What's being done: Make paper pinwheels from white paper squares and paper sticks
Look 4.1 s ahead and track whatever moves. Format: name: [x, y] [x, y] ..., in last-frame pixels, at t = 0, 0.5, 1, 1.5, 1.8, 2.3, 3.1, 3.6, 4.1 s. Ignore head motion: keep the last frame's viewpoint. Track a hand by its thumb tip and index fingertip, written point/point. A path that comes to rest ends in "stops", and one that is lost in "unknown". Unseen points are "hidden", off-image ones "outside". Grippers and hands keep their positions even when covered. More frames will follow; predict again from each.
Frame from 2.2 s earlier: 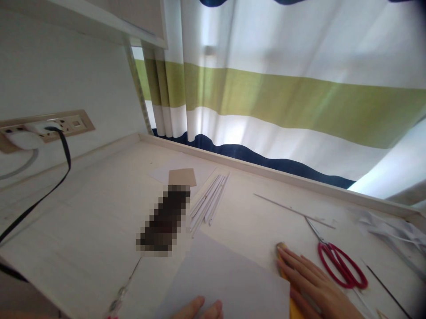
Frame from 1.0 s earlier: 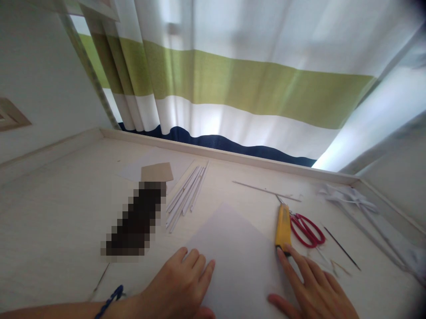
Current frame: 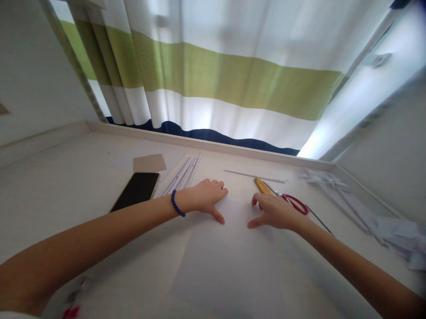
white paper sheet: [230, 248] [233, 247] [238, 250] [239, 234] [237, 233] [238, 230] [241, 236] [241, 221] [237, 193]
left hand: [224, 226]/[223, 198] [220, 219]/[216, 196] [238, 312]/[231, 221] [210, 266]/[234, 229] [216, 272]/[232, 232] [215, 258]/[233, 238] [209, 261]/[236, 244] [216, 245]/[233, 216] [221, 154]/[224, 160]
right hand: [250, 225]/[254, 208] [248, 206]/[244, 201] [252, 219]/[239, 208] [269, 272]/[248, 230] [265, 253]/[248, 231] [273, 246]/[257, 224] [241, 225]/[229, 206] [231, 203]/[229, 204] [244, 172]/[243, 161]

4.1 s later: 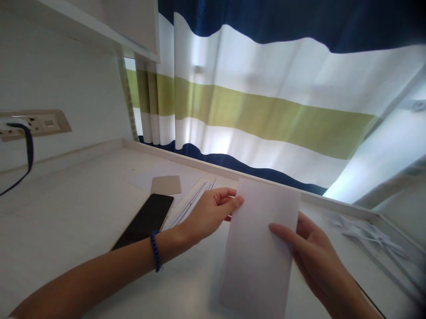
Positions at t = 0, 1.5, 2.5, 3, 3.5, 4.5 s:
white paper sheet: [261, 246] [270, 277] [271, 277] [266, 277] [264, 274] [262, 273]
left hand: [246, 197]/[246, 200] [251, 216]/[260, 211] [250, 215]/[258, 209] [249, 213]/[253, 208] [247, 211]/[249, 211] [241, 206]/[241, 205]
right hand: [271, 222]/[267, 204] [271, 233]/[266, 222] [271, 231]/[264, 220] [271, 230]/[263, 221] [291, 213]/[289, 224] [279, 215]/[267, 223]

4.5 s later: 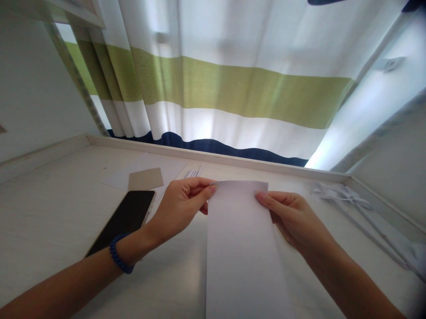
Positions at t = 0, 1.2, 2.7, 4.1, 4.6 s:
white paper sheet: [242, 253] [226, 247] [213, 233] [218, 212] [214, 210]
left hand: [218, 190]/[220, 188] [212, 181]/[212, 178] [201, 170]/[200, 170] [200, 167]/[197, 166] [194, 164]/[192, 162]
right hand: [257, 193]/[247, 202] [244, 203]/[242, 220] [234, 214]/[231, 226] [237, 211]/[237, 220] [237, 215]/[237, 222]

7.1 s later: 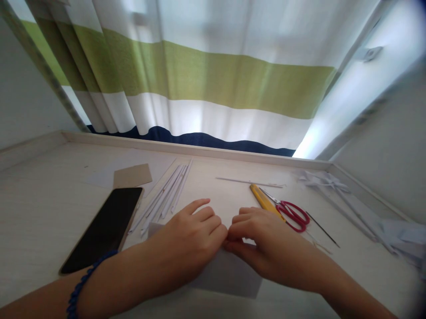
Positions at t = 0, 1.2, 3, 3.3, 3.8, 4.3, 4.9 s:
white paper sheet: [216, 261] [236, 249] [244, 186] [225, 198] [220, 215] [231, 179] [212, 195]
left hand: [218, 238]/[218, 243] [214, 211]/[205, 214] [188, 172]/[196, 172] [220, 200]/[220, 187] [215, 212]/[223, 198] [209, 208]/[220, 182] [204, 196]/[207, 188]
right hand: [226, 244]/[233, 256] [230, 218]/[227, 227] [278, 202]/[267, 207] [258, 225]/[247, 225] [248, 188]/[243, 172] [265, 184]/[263, 169] [244, 216]/[221, 206]

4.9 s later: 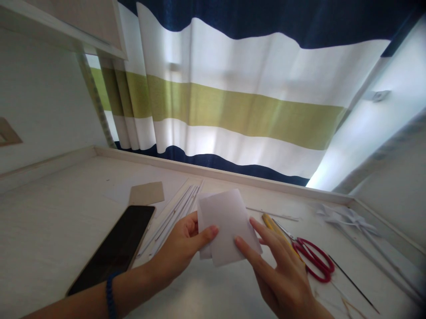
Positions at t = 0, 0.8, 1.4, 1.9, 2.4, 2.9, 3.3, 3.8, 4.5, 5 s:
white paper sheet: [228, 226] [228, 229] [232, 226] [243, 256] [249, 269] [249, 273] [248, 275] [249, 278] [249, 281] [247, 282]
left hand: [222, 227]/[223, 217] [218, 225]/[226, 231] [219, 228]/[231, 240] [231, 251]/[240, 273] [236, 264]/[253, 270] [227, 248]/[233, 265] [225, 245]/[227, 272] [226, 245]/[229, 275] [225, 248]/[226, 281] [224, 245]/[216, 279]
right hand: [260, 255]/[239, 241] [258, 250]/[256, 226] [260, 243]/[251, 227] [273, 237]/[248, 220] [254, 249]/[249, 240] [254, 253]/[249, 244] [252, 256]/[249, 246] [253, 257]/[249, 248] [253, 258]/[251, 249] [251, 260]/[247, 251]

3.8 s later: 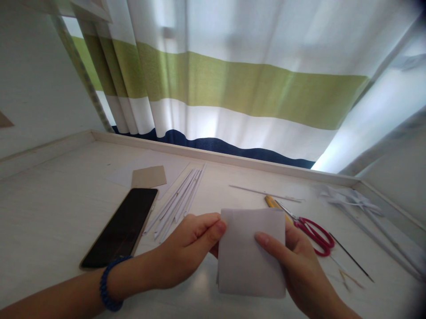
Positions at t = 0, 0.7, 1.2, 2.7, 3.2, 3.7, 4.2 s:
white paper sheet: [252, 253] [252, 256] [250, 257] [245, 258] [239, 255] [235, 252] [238, 255]
left hand: [229, 222]/[232, 250] [228, 226]/[229, 256] [227, 223]/[219, 253] [227, 223]/[214, 254] [221, 221]/[207, 252] [220, 222]/[204, 248] [223, 222]/[208, 248]
right hand: [256, 234]/[252, 226] [256, 234]/[254, 227] [254, 237]/[250, 228] [255, 222]/[247, 229] [259, 217]/[258, 241] [258, 216]/[257, 236] [257, 217]/[259, 237]

